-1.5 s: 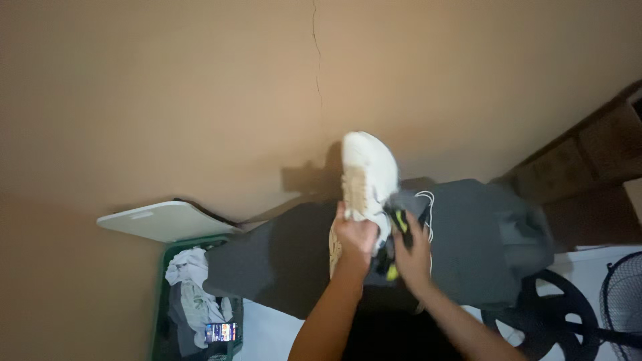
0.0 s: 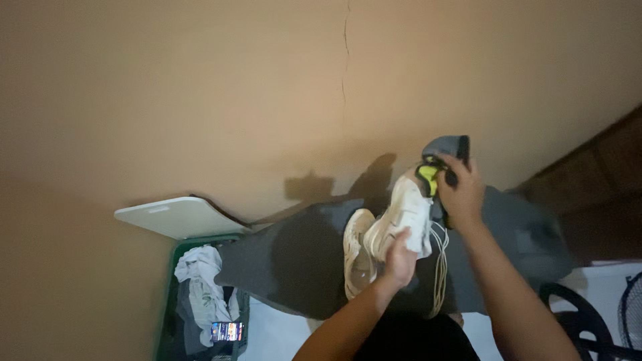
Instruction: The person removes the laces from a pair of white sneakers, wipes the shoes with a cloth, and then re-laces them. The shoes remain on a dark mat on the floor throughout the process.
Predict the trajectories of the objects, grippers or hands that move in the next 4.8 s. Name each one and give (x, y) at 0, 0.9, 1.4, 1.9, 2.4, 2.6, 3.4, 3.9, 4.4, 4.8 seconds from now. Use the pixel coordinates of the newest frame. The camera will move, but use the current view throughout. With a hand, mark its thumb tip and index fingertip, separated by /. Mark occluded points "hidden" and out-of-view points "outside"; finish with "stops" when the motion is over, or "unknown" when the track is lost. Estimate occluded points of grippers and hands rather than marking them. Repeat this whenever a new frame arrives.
white sneaker: (403, 216) (391, 215) (386, 182) (405, 203) (403, 243) (399, 242) (390, 262) stops
white sneaker: (358, 256) (358, 256) (358, 256) (358, 256) (358, 256) (358, 256) (355, 246) (354, 246) (335, 208) (337, 219)
yellow and gray cloth: (438, 170) (409, 176) (410, 251) (442, 230) (425, 276) (422, 272) (389, 244) (384, 244) (358, 234) (348, 233)
left hand: (401, 232)/(414, 225) (409, 228)/(417, 218) (353, 197)/(367, 176) (380, 213)/(392, 199) (386, 251)/(400, 245) (390, 252)/(402, 255) (348, 258)/(358, 248) (353, 252)/(363, 241) (344, 242)/(356, 232) (368, 256)/(371, 252)
right hand: (432, 175)/(432, 160) (413, 189)/(411, 180) (414, 247)/(426, 233) (442, 226)/(461, 213) (407, 266)/(421, 245) (405, 260)/(417, 242) (381, 233)/(378, 220) (373, 244)/(376, 223) (370, 255)/(354, 236) (360, 253)/(347, 235)

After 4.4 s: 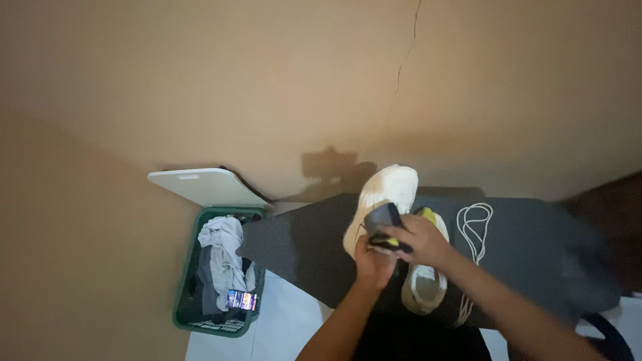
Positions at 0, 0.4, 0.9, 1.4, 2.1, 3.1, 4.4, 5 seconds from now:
white sneaker: (381, 206) (371, 210) (383, 200) (384, 213) (387, 194) (375, 198) (386, 244) (397, 247)
yellow and gray cloth: (387, 227) (378, 226) (373, 230) (393, 177) (433, 172) (363, 216) (436, 265) (510, 271)
left hand: (371, 233)/(385, 225) (392, 249)/(395, 245) (405, 241)/(409, 238) (392, 232)/(401, 220) (358, 220)/(374, 203) (346, 228)/(363, 209) (377, 250)/(386, 244) (499, 268)/(491, 242)
right hand: (398, 250)/(383, 229) (388, 248)/(377, 228) (377, 247)/(360, 245) (401, 204)/(395, 196) (428, 181)/(437, 162) (375, 230)/(361, 213) (426, 277)/(443, 252) (487, 266)/(500, 249)

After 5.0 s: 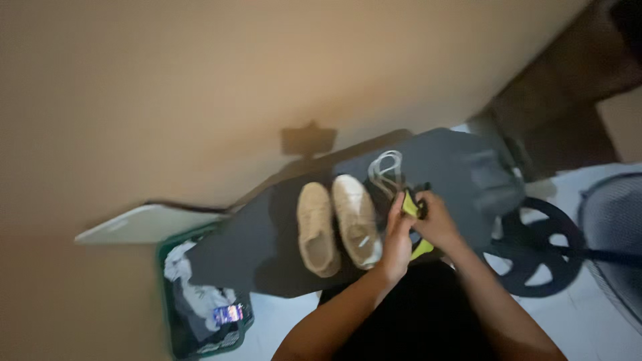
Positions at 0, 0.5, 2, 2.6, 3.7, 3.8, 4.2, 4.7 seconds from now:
yellow and gray cloth: (414, 216) (483, 191) (504, 198) stops
white shoelace: (387, 176) (387, 176) (404, 174) (392, 170) (389, 170) (389, 170) (389, 170) (356, 191)
left hand: (408, 215)/(401, 193) (474, 198)/(465, 190) (386, 203)/(390, 203) (367, 188)/(372, 176) (356, 199)/(355, 196) (355, 199)/(355, 196) (355, 199)/(355, 195) (297, 179)/(293, 179)
right hand: (408, 215)/(414, 196) (463, 213)/(462, 190) (426, 142)/(415, 150) (371, 187)/(364, 174) (374, 190)/(375, 189) (375, 191)/(376, 192) (372, 194)/(372, 192) (385, 190)/(388, 181)

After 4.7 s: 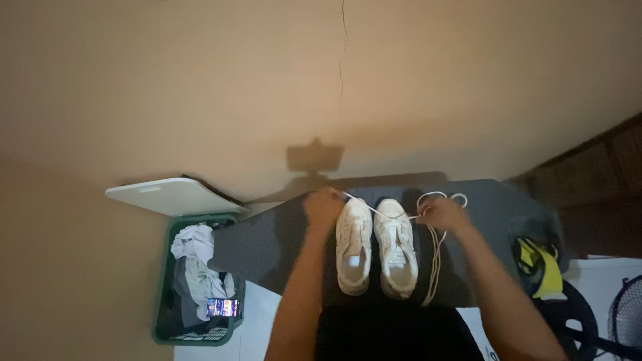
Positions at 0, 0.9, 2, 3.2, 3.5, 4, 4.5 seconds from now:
white shoelace: (391, 217) (375, 185) (407, 170) (408, 209) (395, 215) (387, 215) (387, 214)
left hand: (335, 191)/(331, 190) (347, 123)/(350, 131) (409, 58)/(412, 52) (396, 187)/(400, 180) (404, 232)/(400, 228) stops
right hand: (418, 222)/(422, 214) (430, 165)/(426, 143) (425, 94)/(418, 89) (424, 184)/(418, 183) (410, 217)/(406, 215) stops

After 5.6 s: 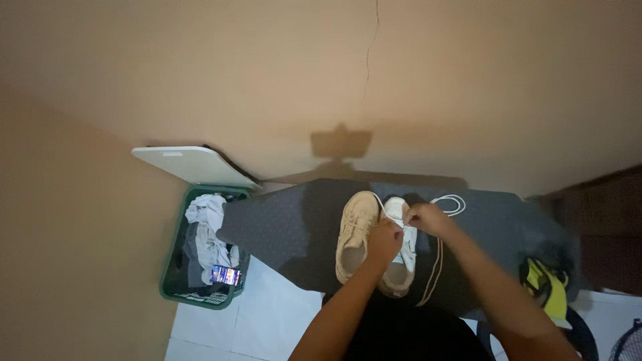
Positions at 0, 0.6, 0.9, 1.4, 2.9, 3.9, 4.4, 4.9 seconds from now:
white shoelace: (389, 216) (389, 215) (391, 216) (400, 216) (409, 217) (396, 207) (380, 199) (377, 199)
left hand: (401, 233)/(400, 231) (401, 232)/(401, 230) (398, 233)/(396, 232) (398, 231)/(395, 231) (408, 228)/(403, 224) (388, 185)/(379, 163) (341, 188)/(342, 182) (365, 226)/(364, 227)
right hand: (408, 224)/(406, 222) (407, 227)/(404, 224) (407, 232)/(400, 227) (412, 207)/(409, 210) (418, 241)/(421, 238) (394, 182)/(387, 175) (385, 205)/(381, 200) (386, 203)/(385, 199)

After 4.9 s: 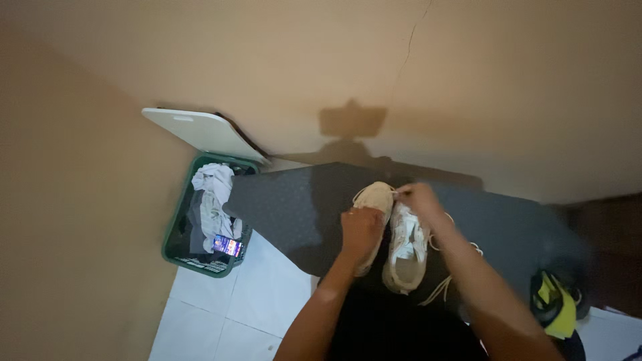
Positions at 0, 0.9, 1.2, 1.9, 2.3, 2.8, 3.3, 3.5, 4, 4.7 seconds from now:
white shoelace: (391, 193) (394, 204) (393, 207) (393, 208) (392, 209) (395, 209) (400, 218) (403, 218) (443, 220) (454, 201)
left hand: (377, 219)/(376, 220) (395, 221)/(390, 222) (395, 222)/(390, 221) (395, 221)/(386, 224) (396, 221)/(390, 224) (392, 224)/(382, 224) (366, 213)/(373, 210) (350, 198)/(365, 199) (372, 156)/(370, 179) (465, 133)/(475, 120)
right hand: (399, 197)/(398, 193) (407, 211)/(404, 209) (406, 213)/(399, 209) (405, 210)/(395, 208) (400, 218)/(399, 213) (406, 218)/(410, 209) (431, 219)/(441, 225) (436, 216)/(448, 225) (450, 182)/(441, 197) (491, 158)/(474, 145)

